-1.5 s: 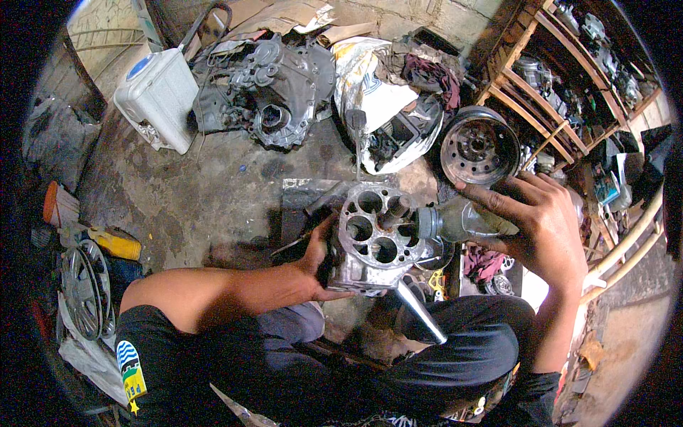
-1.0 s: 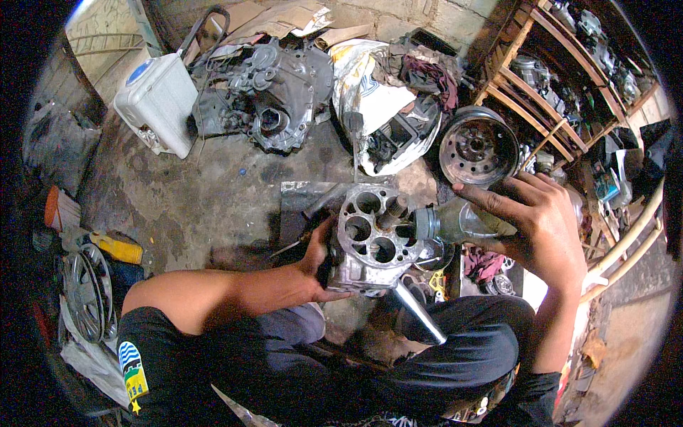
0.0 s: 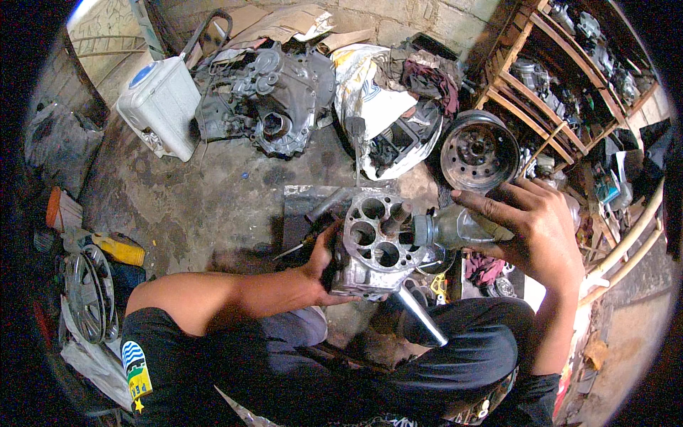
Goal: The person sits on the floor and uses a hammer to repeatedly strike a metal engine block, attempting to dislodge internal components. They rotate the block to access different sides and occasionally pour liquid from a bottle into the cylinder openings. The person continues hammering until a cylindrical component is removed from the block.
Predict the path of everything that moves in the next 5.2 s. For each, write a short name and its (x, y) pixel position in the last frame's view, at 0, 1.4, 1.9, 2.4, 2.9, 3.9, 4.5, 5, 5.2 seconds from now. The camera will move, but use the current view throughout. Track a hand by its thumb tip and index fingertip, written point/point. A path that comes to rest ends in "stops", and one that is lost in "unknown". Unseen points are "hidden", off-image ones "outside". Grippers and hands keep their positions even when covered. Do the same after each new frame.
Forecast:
grey metal cylinder block: hidden (376, 243) (376, 245) (373, 248) (352, 228) (357, 218) (356, 165) (298, 179) (290, 182)
hammer with steel handle: (404, 298) (404, 298) (404, 298) (404, 298) (404, 298) (404, 298) (404, 298) (404, 298) (376, 265)
clear plastic bottle with blue cap: (474, 227) (478, 229) (482, 231) (482, 230) (598, 209) (401, 256) (401, 267) stops
right hand: (480, 245)/(464, 192) (480, 249)/(465, 194) (481, 253)/(465, 194) (478, 263)/(473, 189) (597, 198)/(610, 180) (396, 268)/(407, 245) (419, 272)/(428, 236) (438, 291)/(444, 250) (393, 303)/(413, 264)

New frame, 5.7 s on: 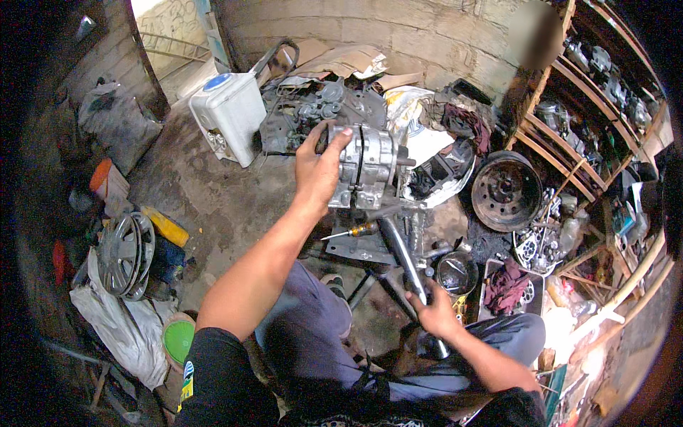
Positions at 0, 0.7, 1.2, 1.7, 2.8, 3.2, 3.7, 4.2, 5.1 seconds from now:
grey metal cylinder block: (361, 165) (383, 162) (389, 182) (392, 191) (397, 185) (396, 179) (391, 176) (389, 167) (375, 173)
hammer with steel handle: (407, 265) (480, 240) (453, 240) (438, 263) (439, 247) (435, 243) (432, 246) (439, 265) (463, 243)
left hand: (343, 133)/(331, 128) (382, 147)/(363, 116) (395, 174)/(387, 139) (403, 193)/(400, 154) (408, 193)/(404, 149) (404, 187)/(399, 144) (395, 180)/(390, 137) (398, 174)/(387, 129) (367, 147)/(351, 124)
right hand: (406, 292)/(417, 283) (465, 250)/(483, 235) (449, 232)/(458, 223) (433, 255)/(435, 244) (426, 246)/(426, 237) (429, 238)/(426, 233) (428, 238)/(424, 233) (421, 253)/(423, 241) (482, 220)/(465, 229)

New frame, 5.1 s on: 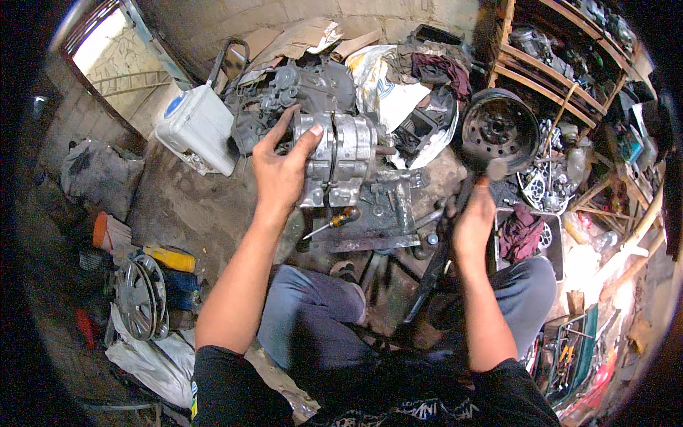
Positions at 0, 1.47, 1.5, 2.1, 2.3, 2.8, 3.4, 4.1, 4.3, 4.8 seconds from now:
grey metal cylinder block: (336, 157) (393, 163) (392, 162) (396, 175) (398, 176) (391, 182) (379, 176) (397, 160) (397, 163) (404, 162)
hammer with steel handle: (459, 213) (458, 175) (458, 174) (477, 178) (478, 177) (465, 178) (449, 176) (473, 177) (471, 180) (476, 187)
left hand: (317, 132)/(296, 110) (384, 179)/(360, 107) (384, 179)/(361, 108) (380, 171)/(361, 117) (379, 160)/(366, 124) (366, 147)/(368, 135) (371, 193)/(368, 143) (382, 154)/(352, 114) (389, 144)/(363, 113) (400, 153)/(383, 118)
right hand: (478, 180)/(460, 192) (430, 174)/(427, 187) (429, 174)/(427, 186) (436, 181)/(439, 181) (436, 181)/(442, 175) (427, 187)/(436, 183) (423, 171)/(414, 186) (434, 174)/(428, 173) (436, 177)/(437, 171) (441, 181)/(443, 176)

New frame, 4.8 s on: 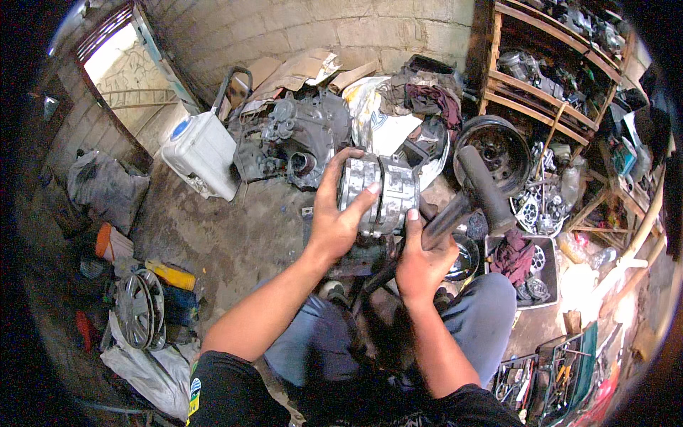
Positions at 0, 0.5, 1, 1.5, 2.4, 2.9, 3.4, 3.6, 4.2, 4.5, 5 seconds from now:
grey metal cylinder block: (379, 195) (389, 191) (391, 188) (365, 189) (331, 204) (338, 212) (343, 214) (341, 213) (349, 214) (346, 212) (341, 214)
hammer with steel handle: (448, 217) (457, 222) (458, 223) (438, 223) (407, 273) (415, 257) (397, 278) (387, 278) (388, 272) (385, 274) (394, 267)
left hand: (374, 188)/(361, 155) (380, 179)/(372, 152) (383, 183)/(378, 143) (353, 173)/(349, 151) (344, 188)/(341, 169) (354, 204)/(351, 179) (360, 209)/(357, 180) (358, 205)/(350, 178) (366, 207)/(358, 180) (359, 200)/(353, 178) (349, 190)/(346, 175)
right hand: (413, 212)/(417, 207) (420, 217)/(424, 211) (421, 219)/(425, 222) (398, 224)/(398, 227) (412, 273)/(416, 256) (416, 263)/(416, 254) (403, 291)/(401, 260) (396, 293)/(389, 264) (399, 289)/(391, 259) (397, 290)/(390, 259) (396, 280)/(395, 247)

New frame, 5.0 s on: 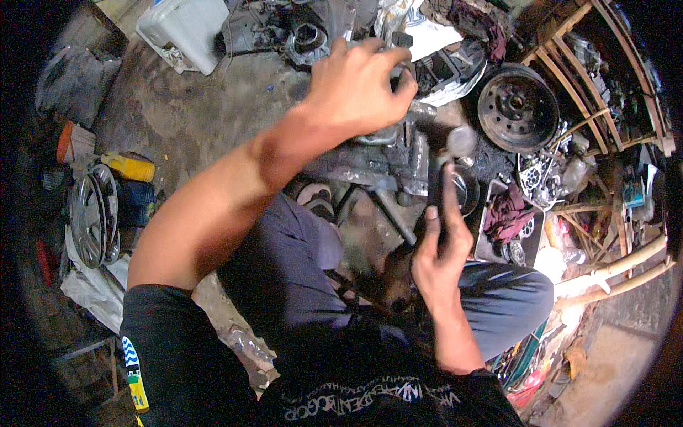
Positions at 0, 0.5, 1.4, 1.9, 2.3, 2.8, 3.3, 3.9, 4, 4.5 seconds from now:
grey metal cylinder block: (379, 101) (367, 97) (373, 95) (372, 95) (371, 98) stops
hammer with steel handle: (440, 194) (443, 188) (421, 183) (437, 173) (450, 169) (422, 175) (414, 176) (436, 177) (417, 172) (443, 167)
left hand: (402, 73)/(400, 52) (390, 61)/(386, 43) (389, 64)/(379, 42) (390, 64)/(375, 40) (390, 63)/(373, 38) (393, 65)/(368, 41) (380, 57)/(355, 44) (383, 55)/(349, 41) (386, 53)/(350, 39) (384, 54)/(346, 46)
right hand: (437, 211)/(449, 169) (426, 208)/(446, 161) (418, 203)/(438, 155) (428, 198)/(452, 151) (435, 196)/(468, 147) (416, 197)/(441, 151) (410, 198)/(430, 154) (421, 196)/(453, 148) (412, 195)/(436, 148) (433, 186)/(464, 138)

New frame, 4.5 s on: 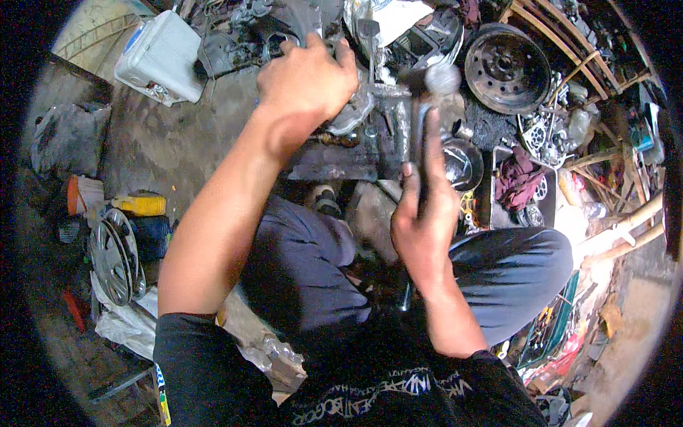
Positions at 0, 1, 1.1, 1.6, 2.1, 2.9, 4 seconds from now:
grey metal cylinder block: (337, 93) (354, 92) (353, 96) (345, 95) (352, 91) (346, 92) (342, 87)
hammer with steel handle: (423, 147) (408, 144) (437, 131) (430, 146) (407, 146) (422, 156) (437, 167)
left hand: (343, 47)/(307, 48) (368, 53)/(327, 40) (369, 54)/(329, 40) (353, 51)/(318, 44) (360, 52)/(320, 42) (356, 51)/(316, 44) (347, 64)/(349, 35)
right hand: (418, 169)/(438, 112) (414, 167)/(424, 114) (433, 159)/(456, 100) (421, 171)/(436, 113) (416, 172)/(424, 117) (424, 178)/(436, 128) (436, 179)/(448, 142)

